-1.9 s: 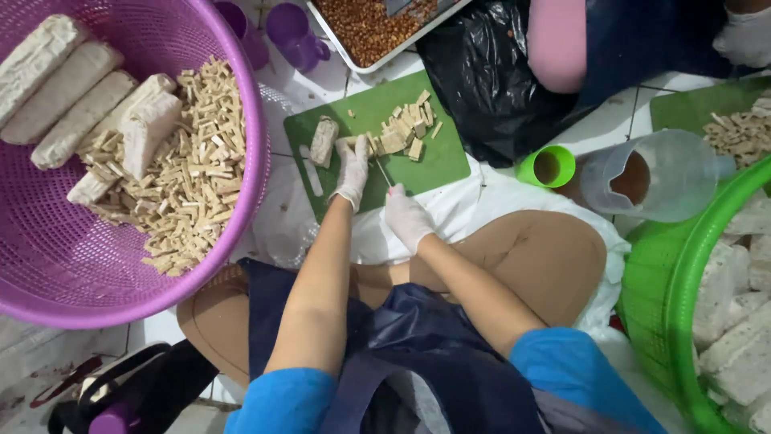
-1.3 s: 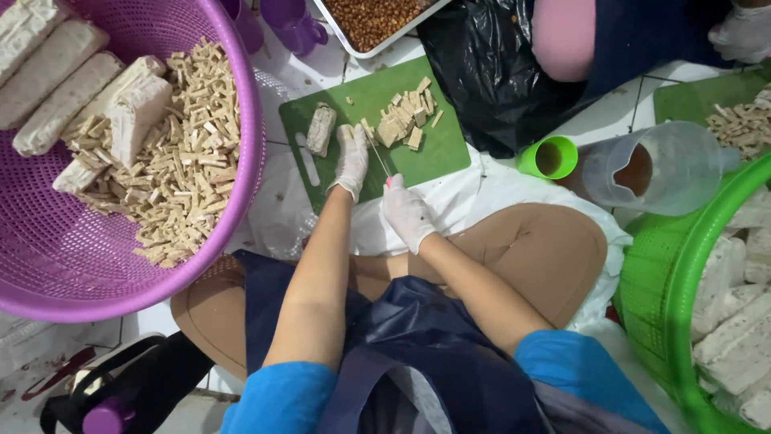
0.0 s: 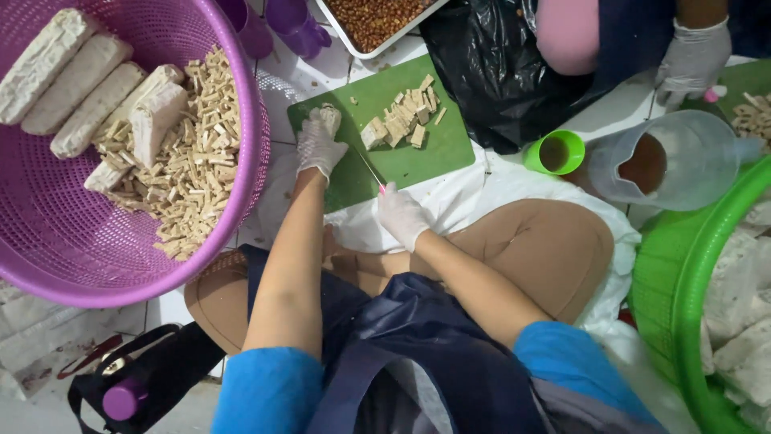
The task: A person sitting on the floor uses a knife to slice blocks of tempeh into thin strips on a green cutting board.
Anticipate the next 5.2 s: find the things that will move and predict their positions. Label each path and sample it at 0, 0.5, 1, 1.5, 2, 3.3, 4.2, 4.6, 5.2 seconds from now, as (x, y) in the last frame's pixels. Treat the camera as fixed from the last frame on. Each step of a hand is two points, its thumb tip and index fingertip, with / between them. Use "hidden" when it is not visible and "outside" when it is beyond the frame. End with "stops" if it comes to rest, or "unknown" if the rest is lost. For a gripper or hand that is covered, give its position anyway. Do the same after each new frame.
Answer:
pink-handled knife: (376, 177) (390, 158) (391, 164) (388, 166) (385, 165) (380, 176) (381, 175) (378, 179) (372, 174)
small tempeh chunk: (326, 121) (362, 144) (362, 140) (359, 141) (358, 141) (355, 144) (350, 148) (350, 147) (344, 146)
left hand: (343, 147)/(316, 111) (357, 157)/(362, 135) (356, 153)/(355, 137) (363, 135)/(357, 135) (361, 139)/(354, 141) (353, 140)/(349, 138) (355, 143)/(354, 149) (349, 139)/(345, 144) (353, 148)/(347, 152)
right hand: (377, 195)/(388, 191) (392, 175)/(404, 171) (389, 180)/(406, 168) (391, 186)/(402, 182) (388, 186)/(402, 179) (383, 192)/(397, 179) (384, 192)/(398, 187) (379, 194)/(391, 191) (376, 194)/(386, 190)

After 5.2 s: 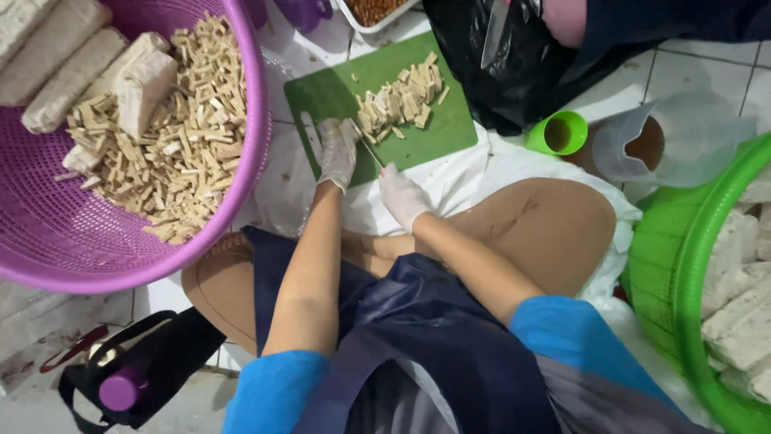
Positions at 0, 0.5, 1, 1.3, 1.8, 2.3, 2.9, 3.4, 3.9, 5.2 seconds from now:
pink-handled knife: (375, 158) (381, 166) (376, 165) (381, 162) (373, 168) (375, 166) (379, 167) (377, 171) (377, 171) (481, 102)
green cutting board: (381, 113) (381, 113) (381, 113) (381, 113) (381, 113) (381, 113) (381, 113) (381, 113) (381, 113) (394, 134)
small tempeh chunk: (345, 130) (346, 137) (348, 137) (344, 143) (344, 142) (343, 141) (344, 144) (348, 147) (350, 143) hidden
pile of cut tempeh strips: (401, 100) (401, 100) (401, 100) (401, 100) (401, 100) (401, 100) (401, 100) (401, 100) (401, 100) (402, 121)
left hand: (356, 132)/(348, 135) (348, 127)/(342, 133) (349, 127)/(343, 134) (331, 123)/(324, 126) (345, 124)/(339, 130) (337, 119)/(330, 122) (336, 125)/(339, 132) (343, 127)/(344, 136) (347, 135)/(347, 139) (327, 153)/(309, 156)
right hand: (379, 178)/(389, 174) (384, 185)/(393, 179) (383, 186)/(394, 179) (387, 187)/(391, 185) (378, 185)/(388, 186) (383, 187)/(388, 189) (382, 190)/(392, 187) (377, 190)/(390, 186) (380, 187)/(391, 185) (482, 133)/(481, 129)

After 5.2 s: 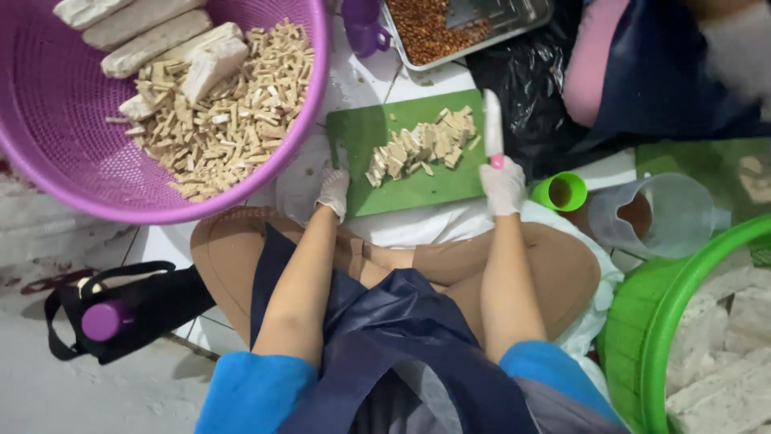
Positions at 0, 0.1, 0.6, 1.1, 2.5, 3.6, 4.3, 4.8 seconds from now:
pink-handled knife: (495, 145) (511, 142) (616, 138) (356, 5) (661, 160) (759, 321) outside outside
green cutting board: (412, 153) (421, 149) (470, 144) (118, 70) (421, 144) (415, 143) stops
pile of cut tempeh strips: (422, 145) (430, 141) (487, 132) (118, 50) (228, 106) hidden hidden hidden
white tempeh block: hidden hidden hidden hidden hidden hidden outside (723, 246)
left hand: (348, 154)/(330, 155) (350, 162)/(337, 162) (370, 182)/(370, 151) (2, 127)/outside (333, 211)/(330, 177) (364, 167)/(355, 157) (371, 191)/(361, 162) (403, 198)/(385, 132)
right hand: (490, 171)/(490, 169) (503, 171)/(504, 168) (595, 179)/(600, 181) (337, 22)/(354, 1) (629, 193)/(638, 197) (693, 314)/(722, 328) (731, 350)/outside outside

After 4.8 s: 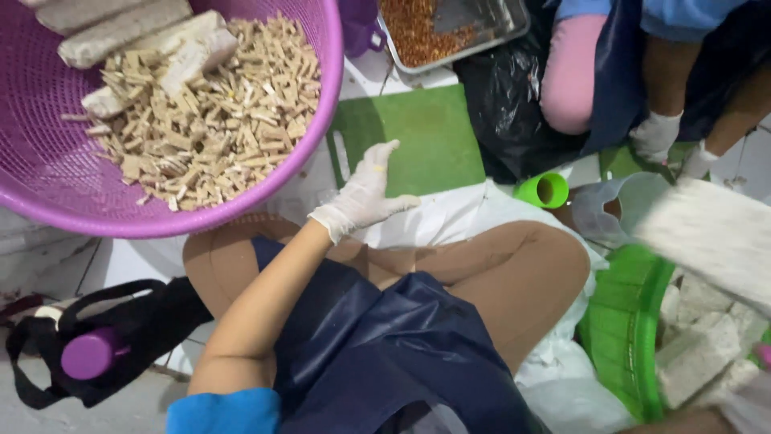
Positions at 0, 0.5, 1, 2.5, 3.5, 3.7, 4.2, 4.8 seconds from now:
pink-handled knife: (763, 353) (475, 141) (464, 149) (403, 178) (486, 166) (470, 166) (439, 173) (433, 181)
white tempeh block: (711, 241) (407, 153) (415, 160) (412, 158) (430, 151) (405, 178) (412, 166) (409, 162)
left hand: (418, 206)/(399, 141) (394, 195)/(371, 147) (376, 207)/(383, 141) (391, 199)/(372, 137) (442, 162)/(444, 154) (420, 147)/(384, 134) (416, 190)/(412, 141) (421, 148)/(411, 140)
right hand: outside (437, 155)/(454, 159) (450, 163)/(466, 165) (403, 198)/(408, 196) (483, 177)/(476, 188) (464, 174)/(464, 183) (436, 188)/(449, 185) (430, 196)/(439, 200)

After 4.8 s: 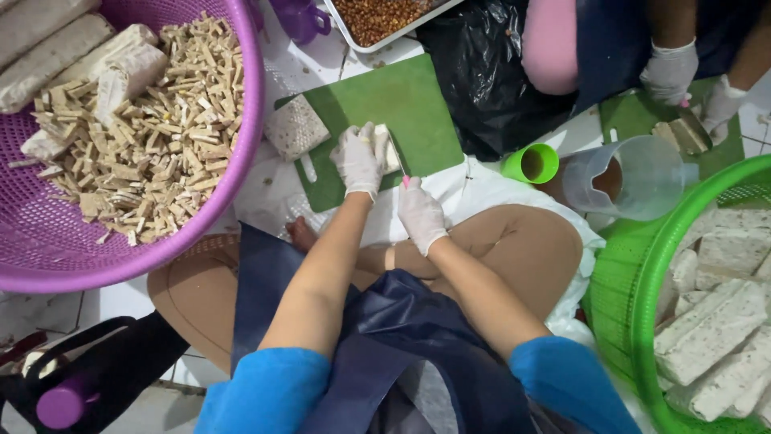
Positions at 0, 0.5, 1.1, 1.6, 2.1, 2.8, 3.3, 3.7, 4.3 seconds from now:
left hand: (384, 135)/(373, 126) (381, 135)/(370, 127) (380, 135)/(369, 128) (377, 137)/(368, 128) (398, 139)/(367, 128) (372, 136)/(362, 127) (373, 141)/(364, 133) (373, 141)/(364, 133) (373, 140)/(364, 142)
right hand: (400, 186)/(411, 189) (398, 181)/(406, 180) (401, 189)/(413, 190) (396, 182)/(405, 186) (401, 181)/(413, 184) (395, 191)/(407, 192) (396, 191)/(403, 190) (391, 187)/(399, 186) (388, 185)/(395, 188)

